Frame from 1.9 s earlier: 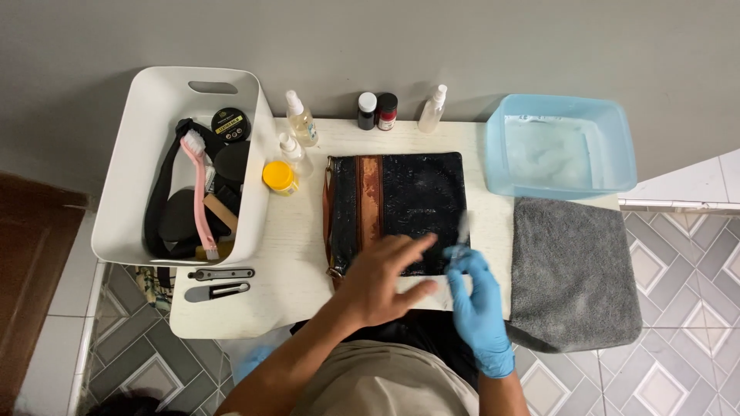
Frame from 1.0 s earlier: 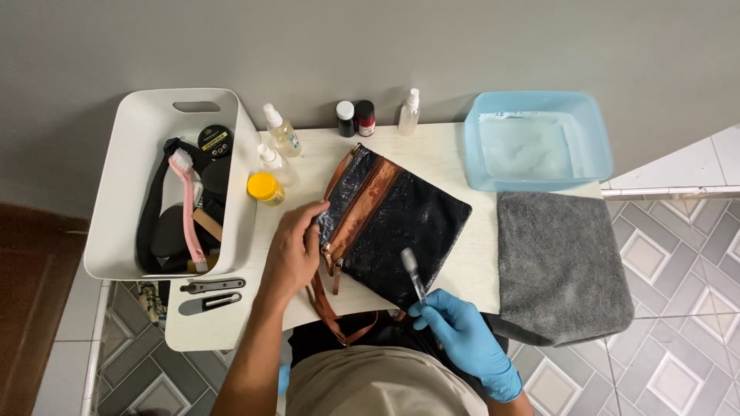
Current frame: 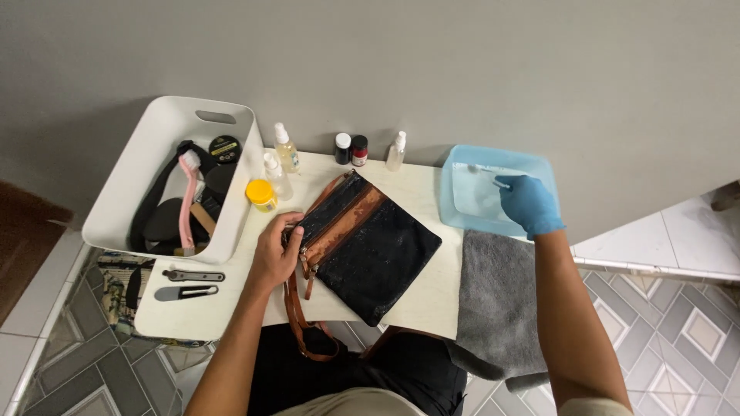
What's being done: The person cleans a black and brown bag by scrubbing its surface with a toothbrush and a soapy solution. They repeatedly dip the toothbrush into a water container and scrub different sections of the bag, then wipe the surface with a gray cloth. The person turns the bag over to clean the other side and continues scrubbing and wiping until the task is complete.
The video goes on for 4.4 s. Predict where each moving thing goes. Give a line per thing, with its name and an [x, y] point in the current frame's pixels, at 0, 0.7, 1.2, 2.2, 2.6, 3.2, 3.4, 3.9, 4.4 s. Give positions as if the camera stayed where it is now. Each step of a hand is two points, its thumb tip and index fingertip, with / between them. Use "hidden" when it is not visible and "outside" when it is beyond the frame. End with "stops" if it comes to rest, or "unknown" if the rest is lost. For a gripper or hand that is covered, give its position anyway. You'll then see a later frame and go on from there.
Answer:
black and brown bag: [365, 246] [361, 244] [357, 242] [357, 240] stops
clear toothbrush: [503, 185] [385, 239] [378, 231] [399, 217] [380, 244] [369, 239] [349, 260] [400, 220] [352, 263]
right hand: [502, 188]/[499, 180] [379, 242]/[369, 232] [379, 240]/[368, 228] [401, 225]/[394, 215] [378, 252]/[366, 241] [375, 248]/[360, 238] [354, 269]/[337, 256] [400, 228]/[391, 216] [359, 273]/[345, 261]

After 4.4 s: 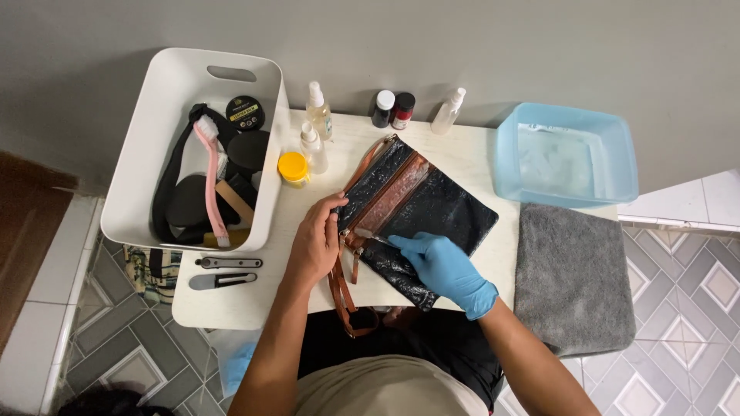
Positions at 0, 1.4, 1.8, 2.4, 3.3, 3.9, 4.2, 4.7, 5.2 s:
clear toothbrush: [399, 244] [391, 246] [397, 244] [400, 251] [437, 201] [442, 186] [452, 191] [408, 244] [456, 202]
right hand: [407, 254]/[390, 241] [396, 254]/[380, 237] [401, 254]/[389, 239] [404, 261]/[390, 246] [432, 210]/[422, 199] [441, 196]/[432, 181] [458, 203]/[448, 189] [411, 259]/[401, 252] [459, 213]/[447, 194]

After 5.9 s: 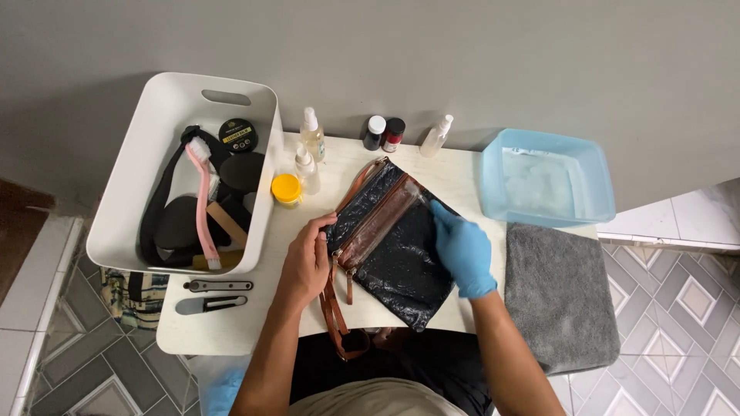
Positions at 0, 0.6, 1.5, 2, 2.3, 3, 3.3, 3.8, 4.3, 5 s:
clear toothbrush: [437, 211] [431, 214] [387, 258] [419, 240] [385, 268] [411, 245] [402, 250] [424, 228] [388, 257] [404, 249]
left hand: [320, 231]/[336, 217] [320, 231]/[336, 218] [318, 231]/[337, 218] [320, 230]/[337, 219] [319, 231]/[337, 218] [334, 237]/[337, 221] [332, 237]/[342, 228] [330, 238]/[347, 231] [327, 239]/[350, 236] [325, 236]/[343, 224]
right hand: [429, 230]/[421, 216] [430, 223]/[423, 211] [388, 269]/[381, 260] [420, 254]/[418, 244] [395, 269]/[386, 253] [412, 258]/[405, 249] [404, 263]/[399, 256] [427, 243]/[418, 225] [391, 271]/[382, 258] [413, 262]/[405, 253]

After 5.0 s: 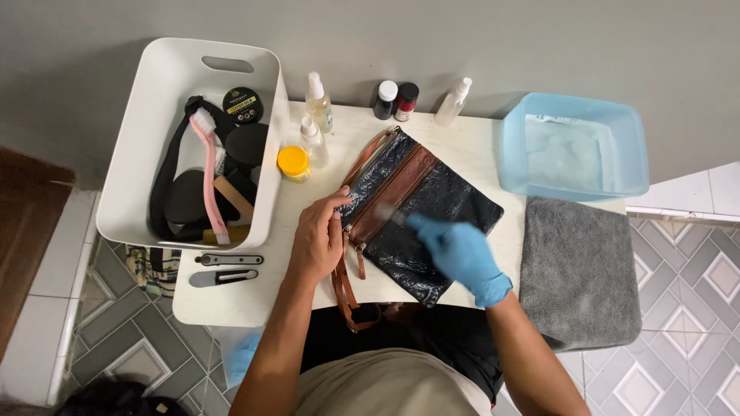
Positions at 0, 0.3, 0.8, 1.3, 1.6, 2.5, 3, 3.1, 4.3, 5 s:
clear toothbrush: [417, 225] [415, 230] [436, 206] [404, 231] [396, 242] [452, 204] [412, 229] [404, 235] [434, 211] [329, 236]
left hand: [335, 211]/[353, 199] [335, 212]/[351, 198] [338, 211]/[351, 197] [338, 212]/[350, 197] [336, 210]/[350, 195] [335, 212]/[348, 196] [328, 211]/[345, 193] [329, 212]/[344, 195] [328, 212]/[347, 198] [343, 234]/[355, 252]
right hand: [426, 239]/[418, 229] [417, 245]/[411, 238] [436, 221]/[425, 200] [410, 243]/[402, 227] [406, 243]/[395, 225] [459, 221]/[445, 199] [416, 246]/[404, 223] [412, 251]/[400, 230] [434, 225]/[426, 204] [460, 233]/[491, 201]

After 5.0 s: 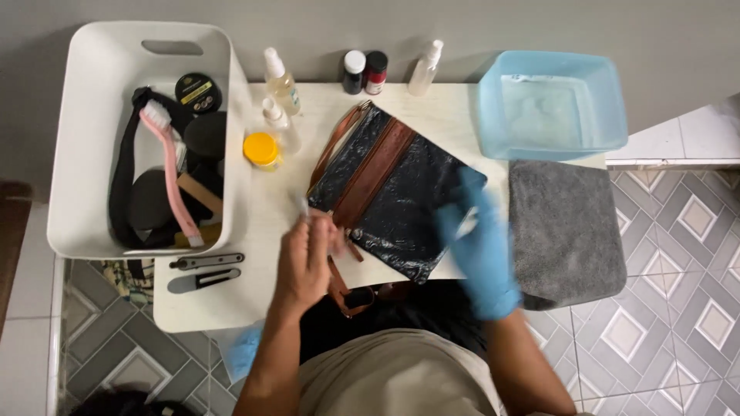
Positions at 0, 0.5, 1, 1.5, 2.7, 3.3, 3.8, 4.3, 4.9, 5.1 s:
black and brown bag: [393, 191] [393, 187] [391, 167] [384, 165] [390, 188] [392, 189] stops
clear toothbrush: [308, 224] [304, 211] [305, 204] [303, 207] [302, 209] [296, 209] [299, 211] [299, 215] [432, 253] [457, 234]
gray cloth: [565, 233] [553, 226] [490, 218] [496, 220] [483, 237] [548, 235] [542, 243] [550, 235] [564, 241] [564, 241]
left hand: [322, 221]/[338, 237] [322, 209]/[320, 206] [310, 196]/[319, 208] [310, 203]/[319, 214] [313, 207]/[319, 211] [317, 211]/[311, 194] [321, 213]/[315, 197] [317, 214]/[315, 200] [432, 251]/[447, 231] [401, 236]/[372, 179]
right hand: [443, 206]/[472, 169] [504, 188]/[504, 190] [346, 222]/[345, 216] [347, 219]/[337, 213] [479, 218]/[483, 181] [665, 240]/[661, 243] [614, 218]/[638, 202] [618, 187]/[614, 188] [414, 265]/[399, 257] [452, 236]/[439, 229]

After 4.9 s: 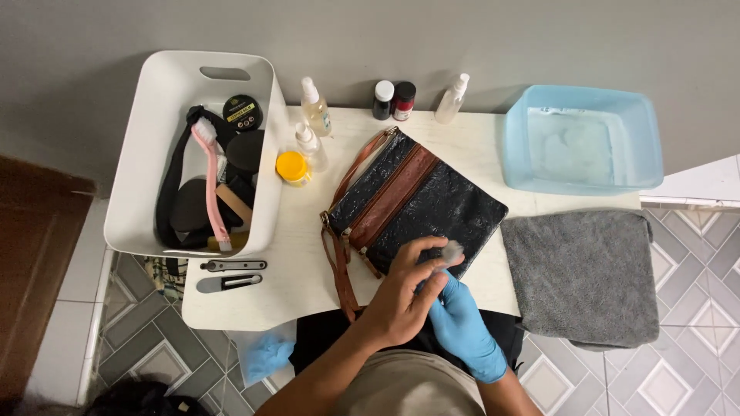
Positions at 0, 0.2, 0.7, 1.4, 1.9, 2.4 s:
black and brown bag: [413, 208] [413, 208] [422, 222] [436, 243] [440, 255] hidden
clear toothbrush: [444, 277] [474, 260] [504, 245] [520, 246] [563, 250] [543, 267]
left hand: [442, 275]/[460, 257] [413, 257]/[390, 200] [378, 223]/[351, 199] [387, 229]/[369, 214] unknown
right hand: [426, 287]/[413, 278] [469, 262]/[456, 253] [485, 252]/[475, 241] [494, 252]/[493, 245] [524, 251]/[525, 247] [528, 249]/[524, 235]

